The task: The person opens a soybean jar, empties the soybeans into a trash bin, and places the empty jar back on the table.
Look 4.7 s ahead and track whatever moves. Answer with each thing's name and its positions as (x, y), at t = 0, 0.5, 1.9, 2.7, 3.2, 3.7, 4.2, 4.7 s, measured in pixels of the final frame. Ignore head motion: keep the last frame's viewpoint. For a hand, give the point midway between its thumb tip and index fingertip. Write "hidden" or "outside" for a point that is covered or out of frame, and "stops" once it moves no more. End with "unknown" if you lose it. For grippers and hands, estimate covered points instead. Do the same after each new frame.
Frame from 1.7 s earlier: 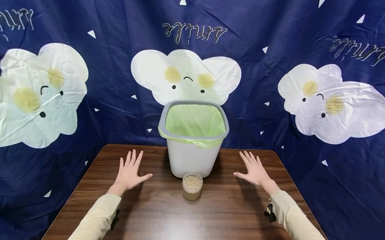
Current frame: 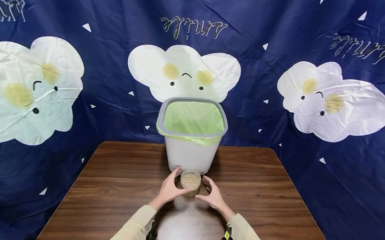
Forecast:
clear plastic jar: (191, 184) (191, 183) (190, 192) (189, 192) (191, 189) (195, 180) (195, 175) (199, 180)
round translucent jar lid: (191, 179) (191, 180) (191, 185) (191, 186) (192, 184) (195, 176) (195, 172) (199, 176)
soybeans: (191, 181) (191, 181) (191, 186) (191, 187) (192, 185) (195, 178) (195, 173) (199, 178)
left hand: (180, 179) (182, 180) (186, 184) (186, 187) (189, 184) (191, 177) (191, 171) (186, 177)
right hand: (195, 187) (186, 185) (185, 189) (184, 189) (186, 187) (189, 180) (194, 174) (193, 178)

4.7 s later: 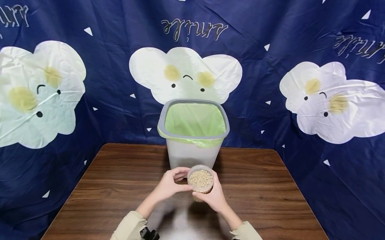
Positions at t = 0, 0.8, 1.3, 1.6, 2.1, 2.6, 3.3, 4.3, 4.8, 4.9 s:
clear plastic jar: (200, 183) (195, 186) (196, 180) (196, 181) (195, 196) (195, 189) (197, 180) (194, 180) (196, 175) (197, 174)
round translucent jar lid: (200, 178) (196, 182) (197, 176) (196, 177) (195, 191) (196, 184) (198, 174) (196, 174) (197, 169) (197, 168)
soybeans: (200, 180) (195, 183) (196, 178) (196, 179) (195, 193) (196, 185) (197, 176) (195, 177) (196, 172) (197, 171)
left hand: (187, 180) (189, 181) (190, 176) (189, 179) (185, 189) (189, 184) (188, 174) (187, 173) (189, 170) (189, 169)
right hand: (194, 180) (190, 185) (191, 178) (190, 180) (188, 193) (189, 186) (192, 177) (191, 177) (193, 172) (193, 171)

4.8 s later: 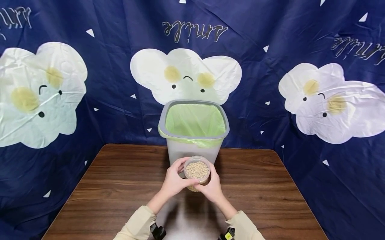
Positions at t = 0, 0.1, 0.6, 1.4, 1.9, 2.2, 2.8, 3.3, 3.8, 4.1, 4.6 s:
clear plastic jar: (197, 175) (197, 174) (198, 175) (207, 176) (209, 180) (210, 182) (211, 184) (213, 184) (214, 183) stops
round translucent jar lid: (197, 169) (197, 168) (193, 163) (158, 163) (142, 174) (142, 182) (142, 185) stops
soybeans: (197, 171) (197, 171) (198, 173) (208, 173) (210, 176) (211, 179) (212, 181) (213, 181) (215, 180) stops
left hand: (189, 169) (189, 168) (185, 165) (149, 166) (134, 175) (133, 182) (134, 187) (130, 187) (128, 173) (136, 156) (153, 133)
right hand: (194, 172) (194, 171) (193, 173) (202, 174) (205, 178) (205, 180) (207, 182) (208, 182) (209, 181) stops

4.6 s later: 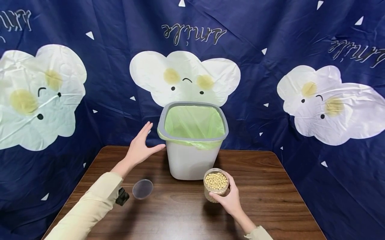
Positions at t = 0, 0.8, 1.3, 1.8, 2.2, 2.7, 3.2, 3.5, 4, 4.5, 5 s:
clear plastic jar: (216, 185) (217, 179) (231, 165) (244, 142) (245, 126) (235, 118) (232, 116) (232, 116) (233, 116) (233, 114) (233, 113)
soybeans: (216, 181) (218, 176) (232, 161) (244, 139) (243, 123) (232, 118) (230, 117) stops
left hand: (152, 134) (159, 129) stops
right hand: (211, 183) (214, 177) (227, 162) (240, 139) (239, 123) (229, 117) (227, 116) (227, 116) (228, 116) (228, 114) (228, 112)

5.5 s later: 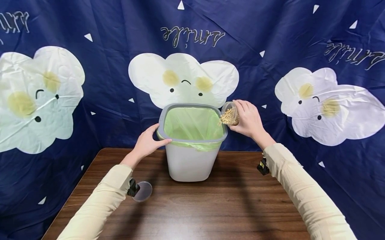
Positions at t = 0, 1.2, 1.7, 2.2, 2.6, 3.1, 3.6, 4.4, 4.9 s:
clear plastic jar: (232, 113) (228, 112) (227, 111) (226, 111) (226, 111) (226, 111) (225, 111) (222, 113) (222, 115)
right hand: (227, 113) (223, 112) (222, 111) (221, 110) (222, 111) (221, 112) (219, 112) (217, 114) (217, 115)

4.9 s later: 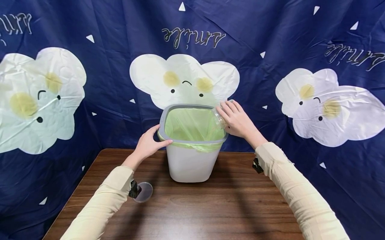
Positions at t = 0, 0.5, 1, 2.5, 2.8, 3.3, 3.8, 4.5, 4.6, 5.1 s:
clear plastic jar: (223, 116) (222, 111) (224, 116) (238, 120) (247, 123) (253, 133) (251, 144) (248, 164) (247, 167) (242, 178)
right hand: (217, 116) (216, 113) (218, 113) (233, 121) (242, 123) (249, 133) (248, 144) (244, 163) (243, 165) (239, 176)

